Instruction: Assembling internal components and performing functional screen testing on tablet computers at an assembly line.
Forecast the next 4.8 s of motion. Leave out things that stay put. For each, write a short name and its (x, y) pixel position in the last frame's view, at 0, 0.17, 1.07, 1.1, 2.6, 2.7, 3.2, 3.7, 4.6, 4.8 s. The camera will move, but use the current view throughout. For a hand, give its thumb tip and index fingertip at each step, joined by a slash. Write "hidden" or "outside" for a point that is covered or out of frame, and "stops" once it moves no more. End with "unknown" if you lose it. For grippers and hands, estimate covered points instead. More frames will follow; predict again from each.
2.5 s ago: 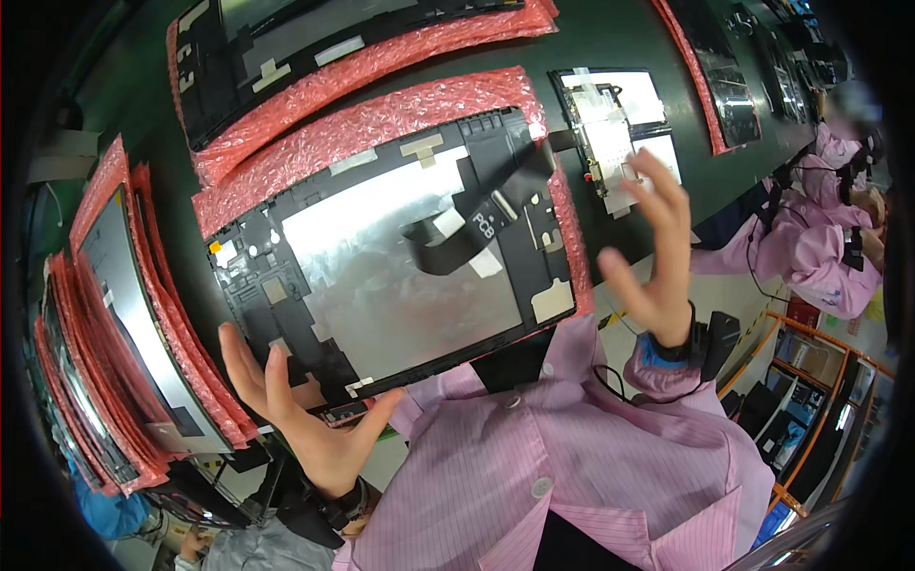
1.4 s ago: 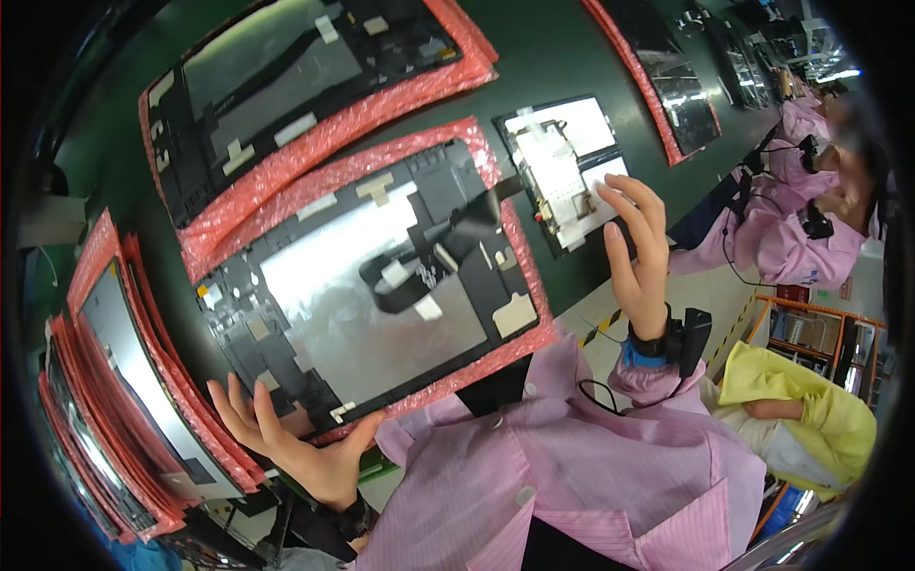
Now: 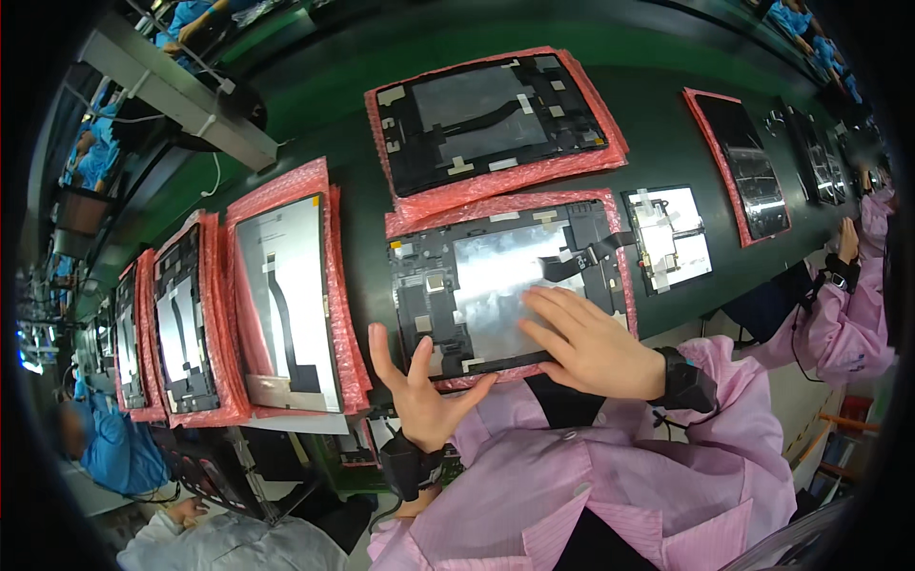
tablet display panel: (508, 288) (506, 288) (484, 235) (486, 223) (567, 186) (559, 182) (563, 195) (573, 190) (574, 207) (573, 207)
clear protective film with sticker: hidden hidden hidden hidden (576, 193) (566, 188) (570, 201) (577, 194) (577, 212) (575, 212)
left hand: (489, 378)/(421, 335) (488, 372)/(420, 336) (443, 386)/(449, 358) (447, 390)/(452, 360) (481, 260)/(472, 201) (478, 260)/(468, 206) (478, 273)/(479, 224) (476, 266)/(479, 218) (466, 260)/(471, 221) (466, 256)/(475, 219)
right hand: (548, 365)/(529, 322) (549, 359)/(532, 319) (563, 258)/(562, 236) (565, 237)/(557, 212) (674, 212)/(655, 198) (668, 210)/(649, 196) (665, 197)/(662, 250) (683, 196)/(673, 245) (671, 206)/(666, 246) (668, 204)/(665, 245)

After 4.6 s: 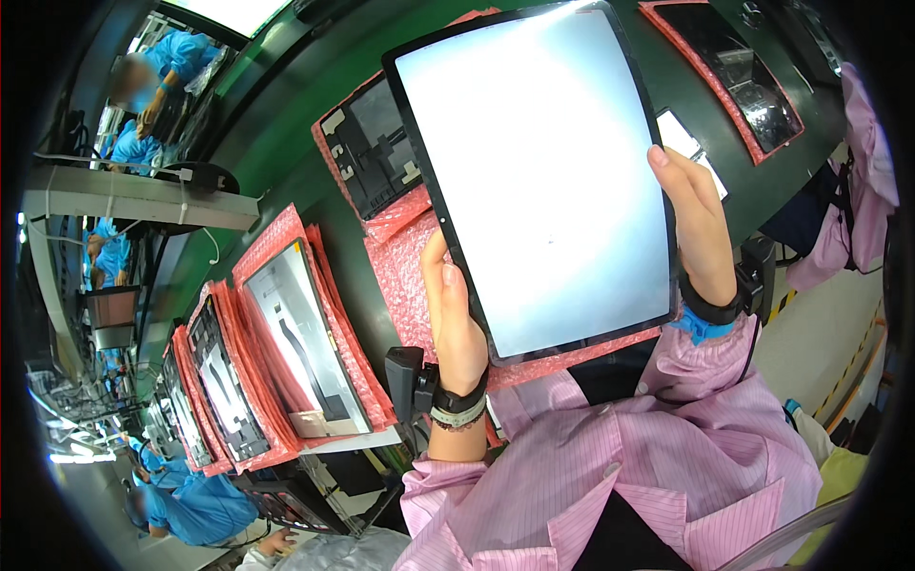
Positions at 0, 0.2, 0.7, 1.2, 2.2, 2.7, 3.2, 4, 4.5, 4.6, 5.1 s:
tablet display panel: (540, 178) (540, 178) (540, 183) (542, 183) (536, 170) (529, 175) (499, 180) (482, 187) (470, 193) (468, 191) (464, 198)
clear protective film with sticker: (540, 186) (540, 185) (540, 190) (542, 190) (539, 177) (532, 182) (502, 184) (486, 192) (472, 197) stops
left hand: (438, 270)/(439, 225) (437, 266)/(442, 221) (447, 266)/(453, 221) (454, 262)/(459, 220) (443, 270)/(439, 220) (437, 266)/(474, 236) (432, 267)/(490, 225) (404, 272)/(475, 230) (367, 308)/(453, 234) (370, 313)/(449, 234) (390, 295)/(458, 239)
right hand: (650, 146)/(658, 194) (647, 144)/(658, 191) (654, 141)/(643, 186) (645, 140)/(642, 185) (659, 138)/(633, 162) (646, 143)/(625, 138) (629, 198)/(640, 137) (536, 347)/(537, 336) (535, 326)/(540, 328) (542, 318)/(550, 320) (604, 272)/(618, 271)

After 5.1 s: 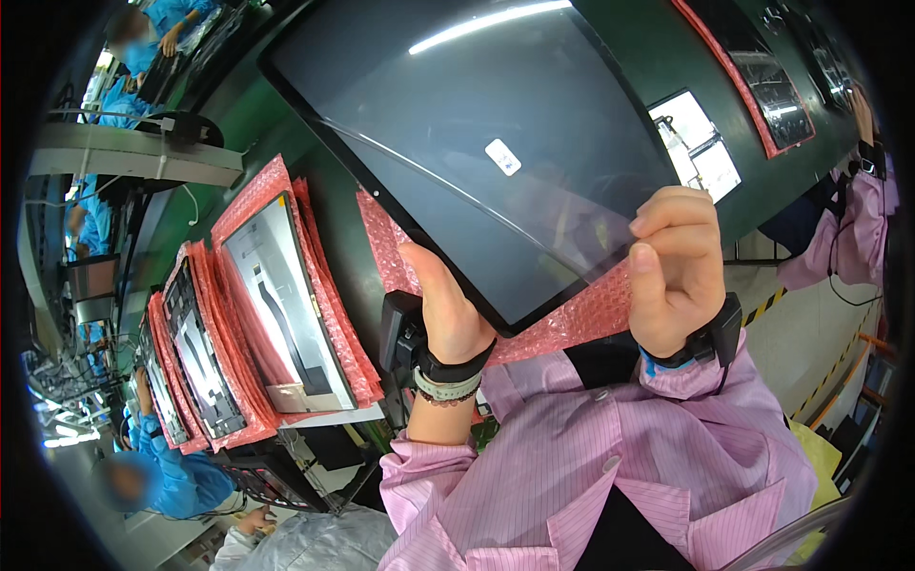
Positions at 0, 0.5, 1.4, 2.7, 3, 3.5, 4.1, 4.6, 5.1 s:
tablet display panel: (475, 150) (454, 114) (502, 104) (494, 121) (497, 127) (496, 107) (491, 99) stops
clear protective film with sticker: (489, 146) (498, 96) (513, 80) (534, 98) (533, 110) (503, 99) (416, 187) (391, 218) (393, 230)
left hand: (384, 254)/(464, 195) (408, 268)/(450, 195) (484, 270)/(458, 179) (402, 222)/(454, 179) (412, 222)/(465, 184) (413, 223)/(473, 178) (414, 252)/(459, 197) (424, 275)/(444, 214) (415, 240)/(463, 197)
right hand: (627, 241)/(645, 240) (678, 229)/(682, 227) (455, 145)/(463, 122) (685, 167)/(668, 172) (687, 175)/(671, 163) (616, 293)/(600, 271) (570, 409)/(565, 398) (631, 359)/(623, 348) (641, 331)/(634, 318)

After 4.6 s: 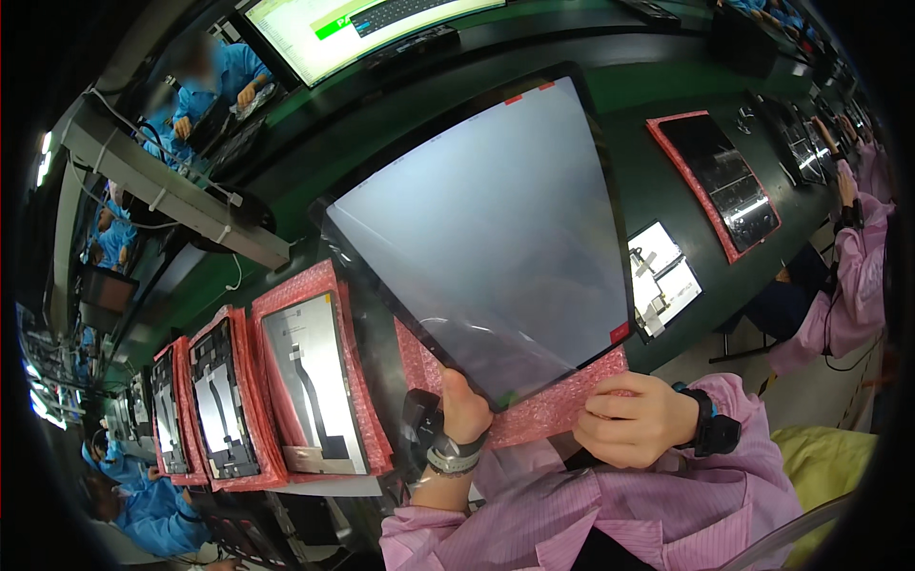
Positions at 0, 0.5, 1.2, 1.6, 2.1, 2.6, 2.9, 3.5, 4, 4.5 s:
tablet display panel: (493, 240) (498, 244) (517, 262) (530, 276) (538, 276) (539, 272) (525, 267) (519, 276) (525, 268) (554, 273)
clear protective film with sticker: (422, 328) (422, 337) (463, 322) (543, 281) (542, 277) (554, 232) (565, 208) (577, 211) (525, 271) (554, 276)
left hand: (440, 373)/(458, 328) (437, 346)/(474, 317) (428, 328)/(476, 312) (447, 322)/(495, 299) (417, 339)/(489, 313) (436, 340)/(494, 316) (438, 340)/(491, 314) (429, 338)/(493, 311) (424, 336)/(493, 308) (479, 332)/(499, 306)
right hand: (597, 438)/(589, 429) (605, 416)/(597, 406) (586, 443)/(555, 424) (622, 358)/(613, 332) (622, 329)/(626, 324) (685, 291)/(677, 289) (676, 305)/(669, 308) (691, 311)/(666, 314) (693, 300)/(658, 284) (647, 329)/(634, 283)

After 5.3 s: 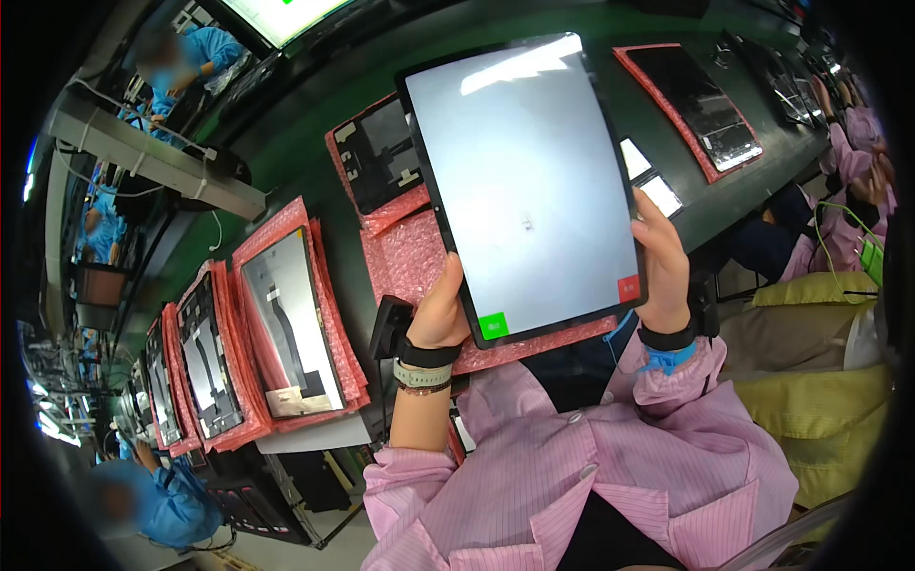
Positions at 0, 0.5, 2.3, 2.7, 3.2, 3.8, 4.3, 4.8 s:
tablet display panel: (523, 188) (464, 183) (489, 175) (482, 182) (463, 177) (469, 179) stops
clear protective film with sticker: (523, 193) (468, 186) (546, 141) (484, 156) (468, 167) (474, 175) (481, 169) (472, 164)
left hand: (445, 260)/(487, 227) (403, 254)/(471, 221) (422, 288)/(462, 253) (420, 262)/(461, 234) (410, 260)/(455, 228) (411, 266)/(451, 234) stops
right hand: (631, 228)/(609, 182) (529, 333)/(513, 306) (720, 193)/(696, 188) (621, 247)/(619, 195) (586, 331)/(567, 267) (606, 239)/(619, 187) (628, 224)/(617, 199) (552, 283)/(537, 260)

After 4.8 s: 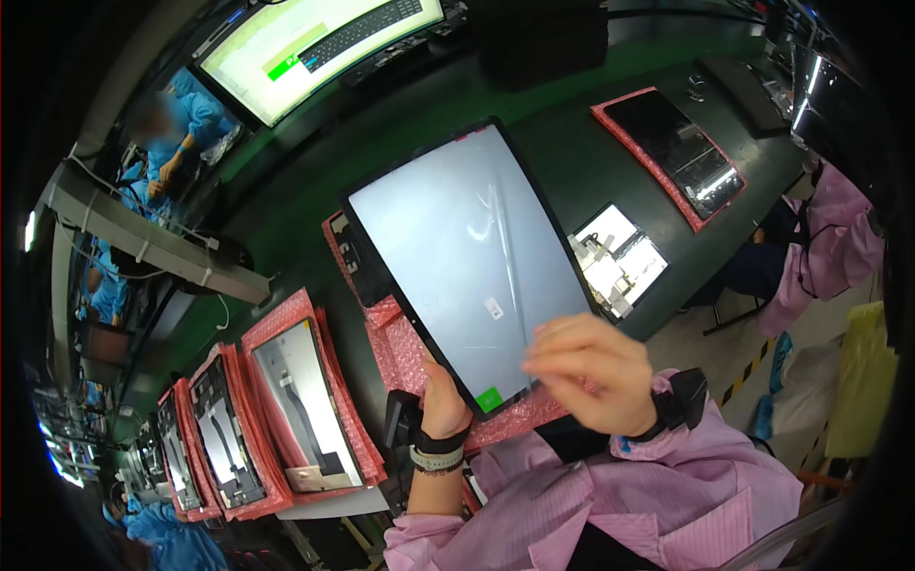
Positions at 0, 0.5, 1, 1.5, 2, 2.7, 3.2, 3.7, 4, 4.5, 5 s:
tablet display panel: (469, 268) (466, 264) (469, 264) (471, 248) (477, 259) (498, 277) stops
clear protective film with sticker: (465, 271) (404, 330) (416, 348) (414, 357) (443, 320) (499, 281) (512, 226) (542, 196) (550, 190) (557, 195) (585, 207)
left hand: (412, 360)/(454, 318) (401, 362)/(453, 330) (403, 365)/(446, 320) (429, 399)/(458, 342) (407, 389)/(450, 337) (422, 376)/(459, 334) (411, 377)/(461, 336) (407, 372)/(463, 332) stops
right hand: (546, 373)/(530, 359) (546, 437)/(533, 432) (582, 416)/(568, 417) (596, 429)/(578, 432) (615, 390)/(595, 376) (626, 336)/(629, 325) (653, 294)/(647, 286) (654, 301)/(648, 295) (654, 303)/(650, 298) (653, 303)/(651, 300) (655, 311)/(656, 300)

